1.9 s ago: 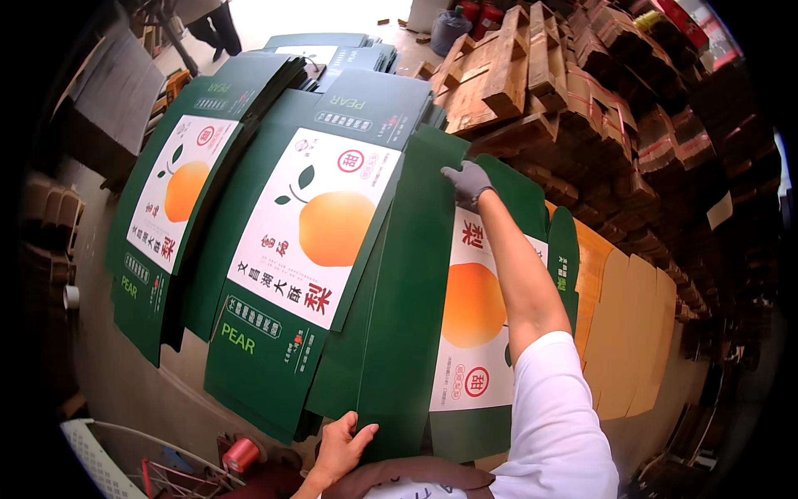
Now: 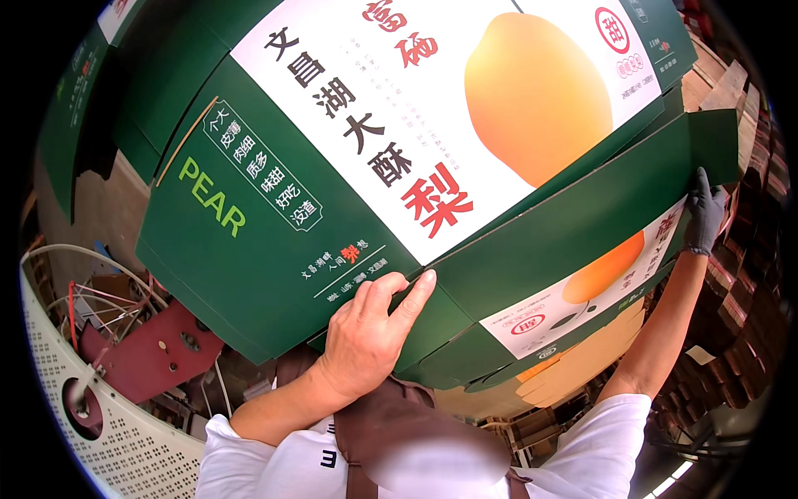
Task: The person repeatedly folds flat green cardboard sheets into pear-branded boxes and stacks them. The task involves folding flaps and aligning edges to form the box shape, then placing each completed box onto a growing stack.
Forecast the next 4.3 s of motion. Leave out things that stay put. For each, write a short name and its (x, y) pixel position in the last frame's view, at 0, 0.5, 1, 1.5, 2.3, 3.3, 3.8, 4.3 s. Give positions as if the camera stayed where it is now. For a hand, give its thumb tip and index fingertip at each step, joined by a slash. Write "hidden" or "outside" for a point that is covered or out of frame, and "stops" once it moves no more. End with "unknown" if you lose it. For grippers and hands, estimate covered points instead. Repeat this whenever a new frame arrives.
green pear-print cardboard sheet with rounded flap and brown back: (583, 282) (583, 285) (563, 270) (558, 257) (558, 255) (561, 249) stops
green cardboard sheet with PEAR lettering: (455, 100) (453, 99) (515, 56) (508, 54) (509, 51) (517, 50) (510, 50) (509, 49)
right hand: (698, 175)/(700, 169) (698, 166)/(698, 169) (680, 166)/(689, 169) (671, 154)/(679, 160) (665, 150)/(673, 156) (662, 143)/(678, 138) (635, 114)/(643, 101) (635, 105)/(646, 99)

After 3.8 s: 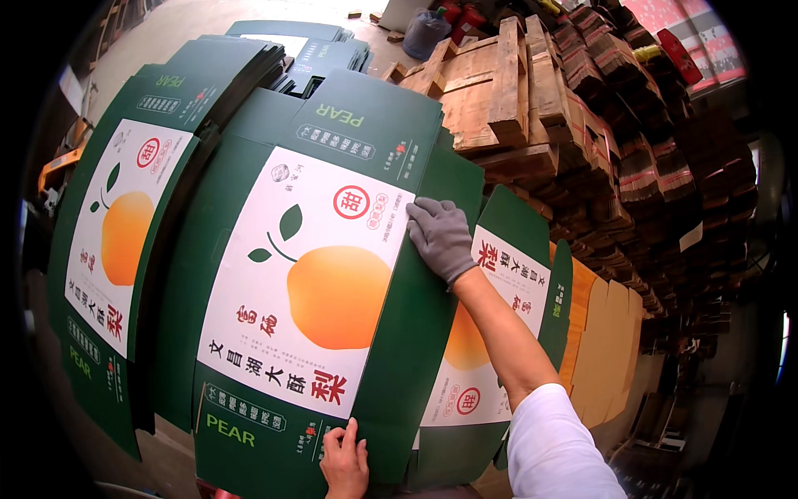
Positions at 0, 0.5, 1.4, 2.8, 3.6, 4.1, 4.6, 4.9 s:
green pear-print cardboard sheet with rounded flap and brown back: (471, 334) (472, 333) (475, 329) (480, 319) (480, 319) (477, 317) (475, 312) (471, 307)
left hand: (363, 443)/(353, 420) (364, 443)/(354, 420) (365, 436)/(354, 414) (149, 389)/(126, 369) (165, 403)/(148, 385) (208, 433)/(196, 422) (199, 418)/(186, 405) (205, 416)/(190, 404)
right hand: (413, 223)/(412, 207) (407, 219)/(413, 203) (339, 275)/(350, 240) (316, 379)/(321, 341) (335, 404)/(339, 368) (410, 452)/(422, 428) (402, 435)/(401, 428) (400, 428)/(397, 426)

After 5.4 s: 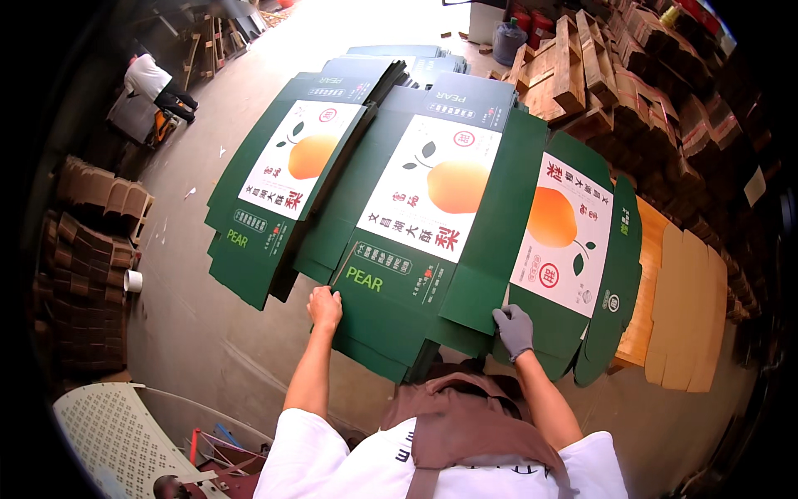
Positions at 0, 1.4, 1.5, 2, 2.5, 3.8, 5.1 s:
green pear-print cardboard sheet with rounded flap and brown back: (556, 225) (562, 225) (561, 221) (582, 214) (594, 192) (558, 159) (561, 243)
green cardboard sheet with PEAR lettering: (434, 185) (444, 174) (445, 167) (437, 183) (448, 169) (450, 166) (429, 207)
left hand: (336, 294)/(327, 289) (309, 256)/(318, 255) (304, 248)/(315, 247) (320, 283)/(334, 278) (371, 320)/(383, 312) (408, 329)/(422, 318) (343, 311)/(343, 308)
right hand: (496, 309)/(499, 313) (513, 292)/(532, 256) (517, 283)/(532, 251) (561, 274)/(561, 248) (582, 247)/(590, 217) (538, 257)/(545, 230) (506, 310)/(497, 298)

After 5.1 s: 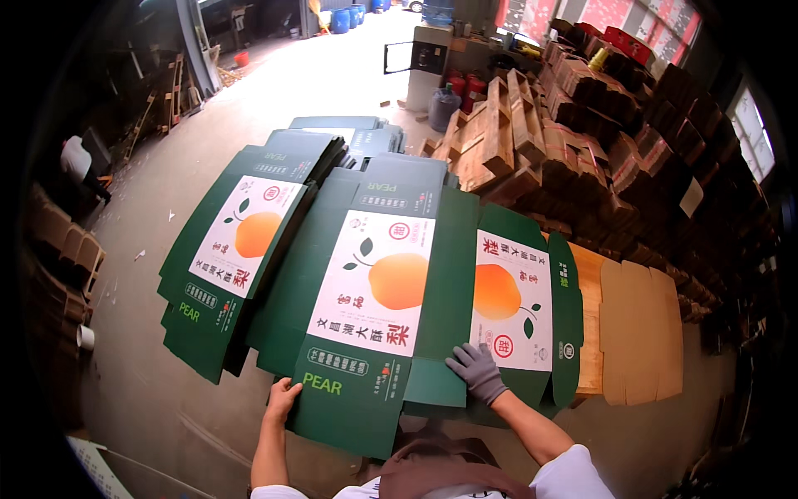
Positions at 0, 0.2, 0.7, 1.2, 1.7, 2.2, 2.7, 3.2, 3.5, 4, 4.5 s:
green pear-print cardboard sheet with rounded flap and brown back: (504, 297) (498, 280) (497, 289) stops
green cardboard sheet with PEAR lettering: (244, 232) (244, 232) (244, 232) (230, 239) (241, 236) (370, 275) (371, 262) (379, 249) stops
left hand: (299, 384)/(298, 382) (305, 375)/(304, 374) (241, 367)/(223, 351) (240, 369)/(230, 353) (284, 364)/(247, 342) (406, 425)/(388, 393) (370, 406)/(350, 373) (456, 388)/(459, 371) (576, 375)/(570, 372) (585, 366)/(580, 367) (600, 359)/(598, 356)
right hand: (459, 368)/(449, 358) (461, 353)/(450, 343) (437, 344)/(429, 330) (269, 285)/(282, 288) (293, 266)/(296, 272) (445, 337)/(454, 318) (413, 340)/(413, 326) (560, 364)/(560, 367) (604, 391)/(606, 394) (602, 388)/(599, 394) (637, 409)/(626, 411)

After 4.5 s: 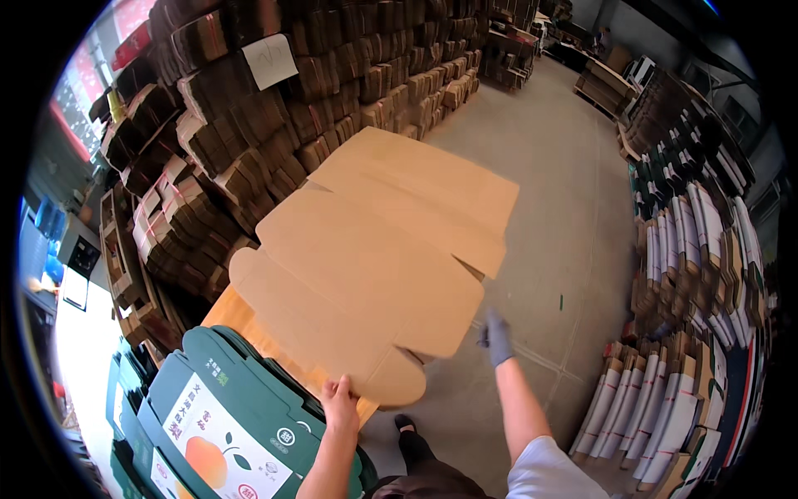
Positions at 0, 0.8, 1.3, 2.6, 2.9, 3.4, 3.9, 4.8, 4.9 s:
green cardboard sheet with PEAR lettering: (170, 482) (170, 482) (170, 482) outside outside outside outside outside outside
green pear-print cardboard sheet with rounded flap and brown back: (374, 262) (121, 440) hidden outside outside outside outside outside hidden
left hand: (346, 377)/(339, 380) (270, 444)/(279, 443) outside outside outside outside outside outside outside
right hand: (483, 311)/(474, 323) (48, 286)/(66, 257) outside (134, 396)/(137, 384) (135, 395)/(138, 383) (138, 393)/(140, 380) (139, 394)/(143, 382) (153, 402)/(149, 382) (155, 402)/(151, 382)

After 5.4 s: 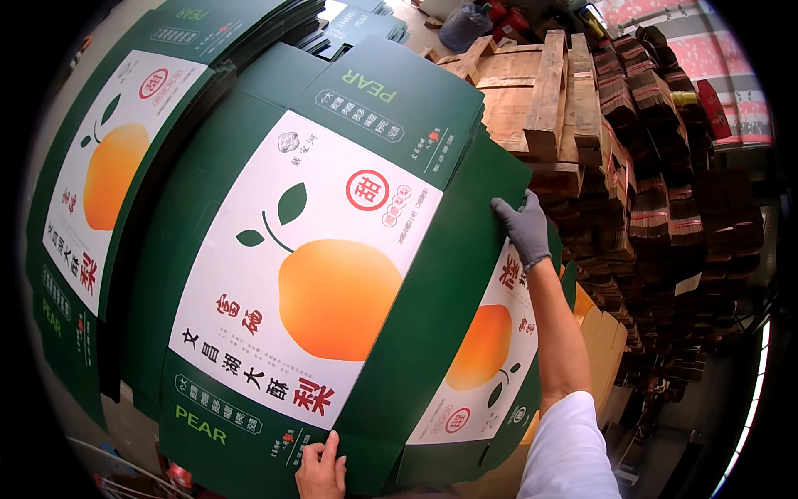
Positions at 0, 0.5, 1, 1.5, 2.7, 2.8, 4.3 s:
green cardboard sheet with PEAR lettering: (306, 276) (307, 277) (309, 276) (309, 276) (293, 294) (293, 296) (364, 271)
green pear-print cardboard sheet with rounded flap and brown back: (474, 354) (474, 355) (472, 354) (475, 353) (473, 367) (476, 370) (487, 382)
green cardboard sheet with PEAR lettering: (108, 170) (108, 170) (108, 170) (108, 170) (108, 170) (108, 170) (177, 290)
right hand: (496, 201)/(515, 193) (496, 203)/(514, 193) (487, 206)/(520, 183) (447, 221)/(447, 198) (339, 264)/(358, 218) (332, 277)/(349, 231) (260, 311)/(265, 290)

